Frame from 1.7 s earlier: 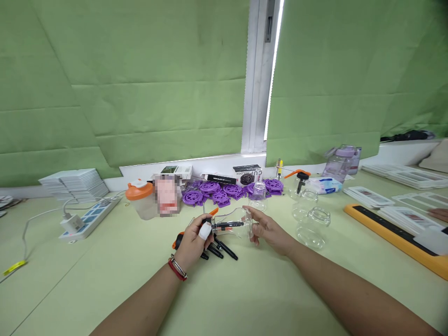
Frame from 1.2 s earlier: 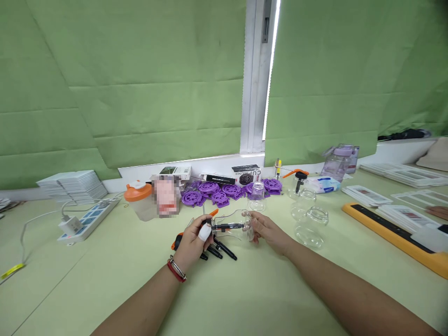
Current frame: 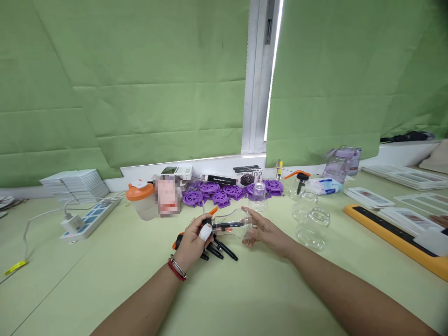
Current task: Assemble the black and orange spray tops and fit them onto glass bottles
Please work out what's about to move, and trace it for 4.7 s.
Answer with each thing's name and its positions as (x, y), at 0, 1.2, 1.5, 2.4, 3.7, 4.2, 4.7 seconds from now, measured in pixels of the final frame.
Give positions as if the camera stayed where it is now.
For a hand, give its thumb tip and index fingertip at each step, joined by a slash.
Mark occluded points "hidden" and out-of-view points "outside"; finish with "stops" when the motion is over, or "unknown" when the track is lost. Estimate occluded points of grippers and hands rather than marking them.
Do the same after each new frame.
black and orange spray top: (211, 224) (210, 224) (211, 225) (212, 226) (212, 226) (206, 225) (125, 213)
clear glass bottle: (235, 225) (235, 224) (237, 225) (236, 226) (236, 227) (232, 231) (131, 235)
left hand: (212, 224)/(213, 217) (211, 224)/(212, 216) (213, 227)/(214, 219) (213, 229)/(215, 218) (212, 229)/(214, 219) (211, 225)/(209, 215) (132, 209)/(125, 201)

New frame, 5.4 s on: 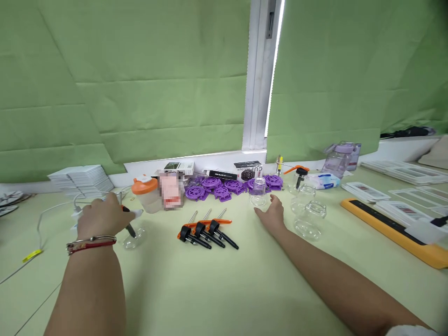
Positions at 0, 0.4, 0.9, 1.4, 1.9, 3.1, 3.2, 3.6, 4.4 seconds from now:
black and orange spray top: (218, 230) (218, 230) (223, 229) (212, 207) (200, 205) (220, 206) (219, 205) (218, 206) (221, 225)
clear glass bottle: (258, 192) (257, 192) (253, 193) (243, 195) (243, 202) (238, 200) (238, 199) (238, 200) (241, 215)
left hand: (140, 207)/(120, 203) (210, 227)/(219, 216) (213, 234)/(231, 223) (211, 216)/(215, 204) (203, 214)/(204, 201) (223, 213)/(221, 201) (224, 212)/(221, 200) (222, 212)/(220, 202) (221, 234)/(223, 223)
right hand: (257, 207)/(270, 195) (252, 203)/(265, 193) (249, 204)/(259, 191) (246, 207)/(253, 192) (255, 195)/(256, 195) (251, 197)/(249, 194) (251, 197)/(248, 194) (250, 196)/(246, 196) (254, 221)/(243, 208)

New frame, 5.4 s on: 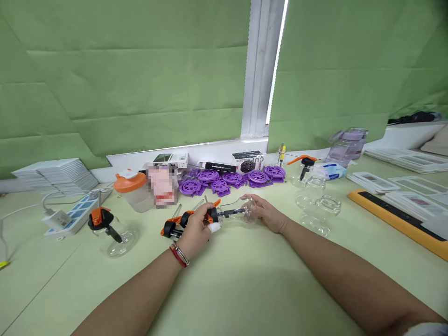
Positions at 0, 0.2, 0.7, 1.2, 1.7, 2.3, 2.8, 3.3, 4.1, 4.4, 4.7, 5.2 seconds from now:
right hand: (249, 207)/(243, 199) (250, 198)/(242, 205) (250, 202)/(241, 200) (250, 202)/(241, 205) (249, 205)/(241, 208) (250, 199)/(242, 210) (249, 199)/(241, 211) (250, 201)/(240, 205) (249, 203)/(241, 194) (250, 201)/(241, 204) (250, 206)/(240, 197) (249, 210)/(240, 195)

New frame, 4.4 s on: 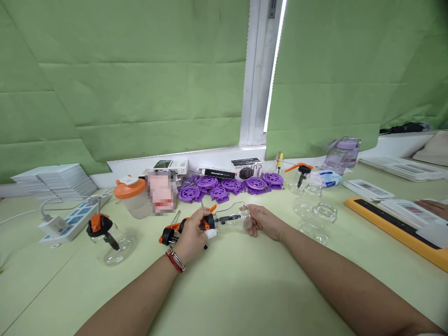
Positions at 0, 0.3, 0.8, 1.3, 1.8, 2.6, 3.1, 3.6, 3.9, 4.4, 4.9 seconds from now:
left hand: (214, 230)/(213, 215) (215, 230)/(213, 215) (214, 230)/(212, 214) (216, 230)/(212, 214) (215, 230)/(212, 214) (214, 231)/(213, 214) (215, 230)/(212, 214) (215, 230)/(214, 215) (210, 230)/(214, 211) (207, 229)/(214, 210) (205, 228)/(218, 205)
right hand: (249, 208)/(240, 211) (248, 213)/(239, 204) (248, 217)/(239, 201) (248, 218)/(240, 198) (247, 219)/(239, 199) (247, 208)/(238, 203) (247, 208)/(239, 205) (245, 209)/(238, 205) (246, 207)/(239, 208) (247, 207)/(239, 210) (242, 244)/(233, 209)

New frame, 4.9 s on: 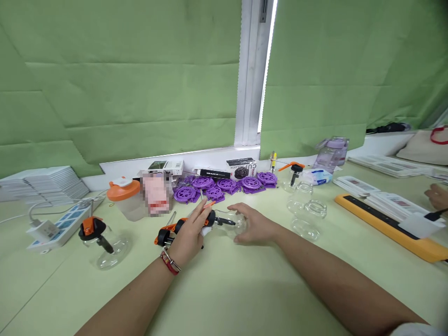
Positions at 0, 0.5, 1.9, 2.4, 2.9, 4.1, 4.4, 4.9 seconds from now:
black and orange spray top: (211, 218) (254, 183) (266, 182) stops
clear glass bottle: (232, 224) (254, 200) (262, 198) stops
black and orange spray top: (181, 227) (181, 227) (197, 234) (199, 230) (196, 216) (211, 220) stops
clear glass bottle: (309, 220) (309, 220) (308, 223) (257, 225) (241, 209) (232, 220) stops
left hand: (200, 228)/(213, 205) (186, 215)/(193, 203) (196, 244)/(202, 228) (202, 238)/(201, 230) (201, 222)/(198, 209) (215, 229)/(216, 214) stops
right hand: (237, 242)/(229, 208) (250, 208)/(257, 193) (303, 234)/(319, 215) (264, 237)/(263, 211) (256, 217)/(248, 193) (247, 228)/(236, 202) (244, 229)/(236, 203) (242, 233)/(238, 203)

